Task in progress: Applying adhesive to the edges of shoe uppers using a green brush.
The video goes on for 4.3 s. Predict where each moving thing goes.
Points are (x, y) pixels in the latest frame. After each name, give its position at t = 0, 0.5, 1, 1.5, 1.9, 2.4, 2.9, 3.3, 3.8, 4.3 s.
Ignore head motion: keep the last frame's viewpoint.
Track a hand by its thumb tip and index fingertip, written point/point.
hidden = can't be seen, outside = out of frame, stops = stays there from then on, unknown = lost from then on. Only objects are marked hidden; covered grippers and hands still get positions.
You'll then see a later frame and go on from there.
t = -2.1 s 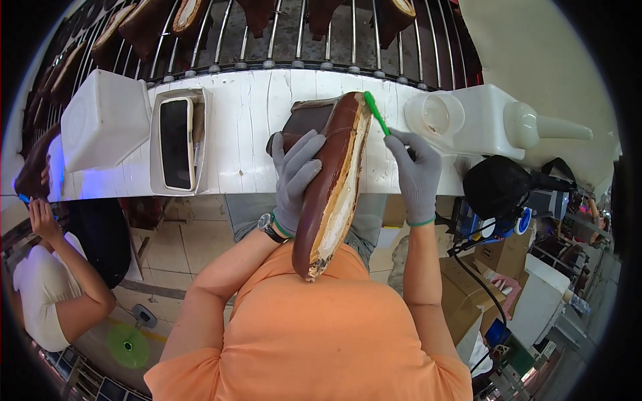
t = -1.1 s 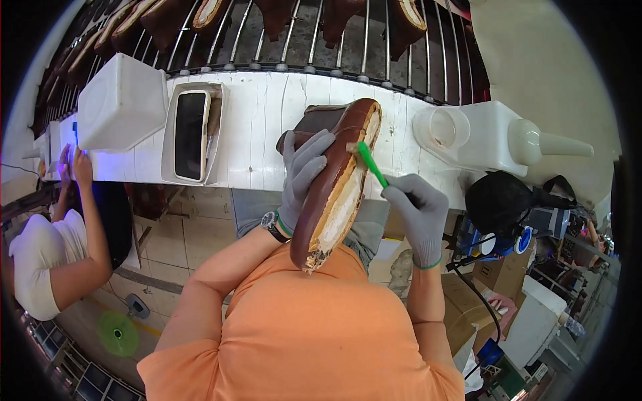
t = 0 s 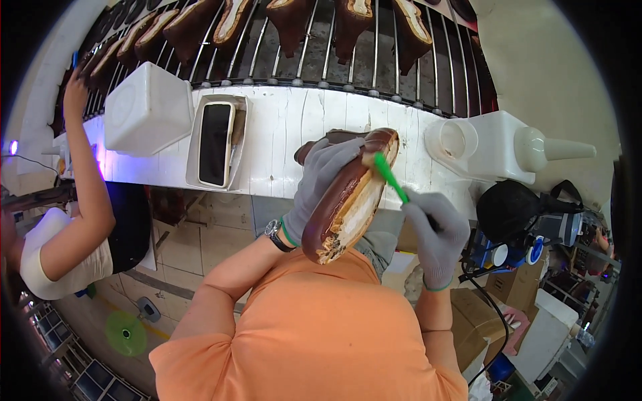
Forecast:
brown leather boot upper: (349, 192) (348, 212) (371, 179) (374, 187) (381, 170) (332, 125) (331, 157) (351, 166) (366, 167) (371, 166)
green brush: (391, 179) (359, 274) (391, 210) (377, 247) (427, 176) (463, 163) (456, 160) (460, 139) (413, 184) (418, 102)
left hand: (366, 191)/(365, 148) (358, 225)/(385, 184) (361, 227)/(398, 168) (367, 228)/(405, 169) (360, 221)/(398, 165) (324, 164)/(330, 117) (307, 113)/(331, 118) (331, 116)/(355, 126) (361, 126)/(359, 107) (379, 161)/(360, 108)
right hand: (406, 207)/(408, 192) (396, 274)/(399, 257) (427, 226)/(434, 209) (424, 245)/(431, 224) (439, 206)/(449, 187) (466, 178)/(472, 173) (461, 172)/(452, 167) (463, 165)/(455, 153) (437, 200)/(436, 176) (440, 132)/(438, 113)

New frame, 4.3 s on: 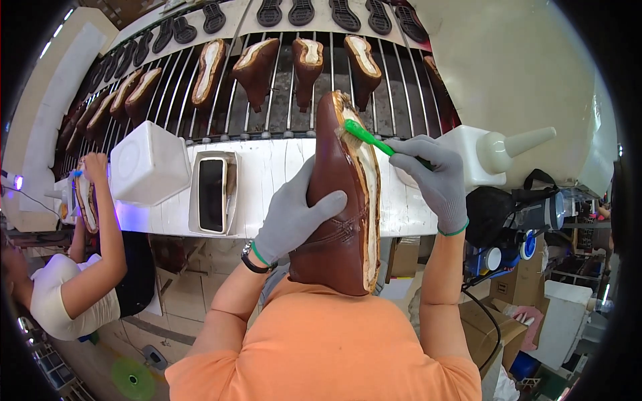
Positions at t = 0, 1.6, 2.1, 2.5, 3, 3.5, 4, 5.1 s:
brown leather boot upper: (339, 200) (330, 200) (336, 191) (336, 190) (335, 207) (325, 203) (326, 214) (335, 252)
green brush: (371, 139) (374, 192) (362, 127) (374, 113) (373, 171) (363, 265) (368, 244) (371, 221)
left hand: (343, 196)/(326, 153) (321, 176)/(324, 158) (345, 202)/(315, 146) (347, 210)/(322, 148) (333, 195)/(335, 165) (312, 173)/(322, 160) (320, 167)/(333, 169) (395, 261)/(384, 245)
right hand: (394, 161)/(390, 145) (398, 208)/(390, 196) (389, 149)/(384, 136) (398, 136)/(393, 122) (402, 181)/(393, 165) (394, 253)/(385, 239) (397, 240)/(387, 226) (395, 219)/(383, 204)

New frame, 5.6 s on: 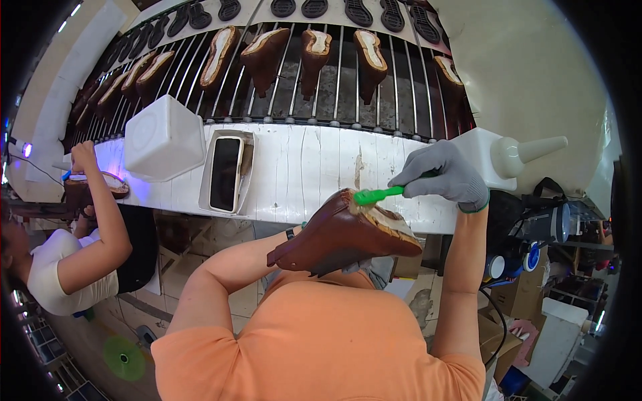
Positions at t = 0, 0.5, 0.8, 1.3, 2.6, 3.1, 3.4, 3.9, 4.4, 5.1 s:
brown leather boot upper: (343, 233) (344, 224) (346, 226) (341, 147) (325, 179) (324, 190) (317, 162) (390, 150) (404, 70) (403, 74)
green brush: (379, 194) (383, 189) (388, 197) (455, 120) (323, 237) (439, 184) (434, 191) stops
left hand: (390, 255)/(382, 250) (382, 245)/(378, 236) (384, 256)/(382, 246) (314, 140)/(319, 125) (328, 200)/(315, 183) (326, 206)/(312, 175) (294, 181)/(290, 162) (347, 198)/(343, 173) (360, 257)/(345, 255) (360, 247)/(365, 221)
right hand: (406, 200)/(397, 182) (409, 190)/(400, 175) (412, 195)/(399, 181) (457, 148)/(453, 137) (347, 245)/(344, 231) (437, 203)/(441, 195) (402, 225)/(416, 204) (385, 199)/(393, 180) (391, 98)/(402, 95) (352, 137)/(372, 116)

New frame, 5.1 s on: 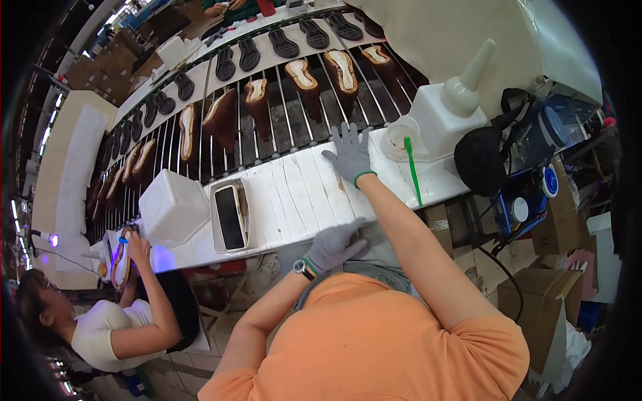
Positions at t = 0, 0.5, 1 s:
left hand: (364, 242)/(359, 218) (359, 169)/(351, 142) (364, 154)/(354, 121)

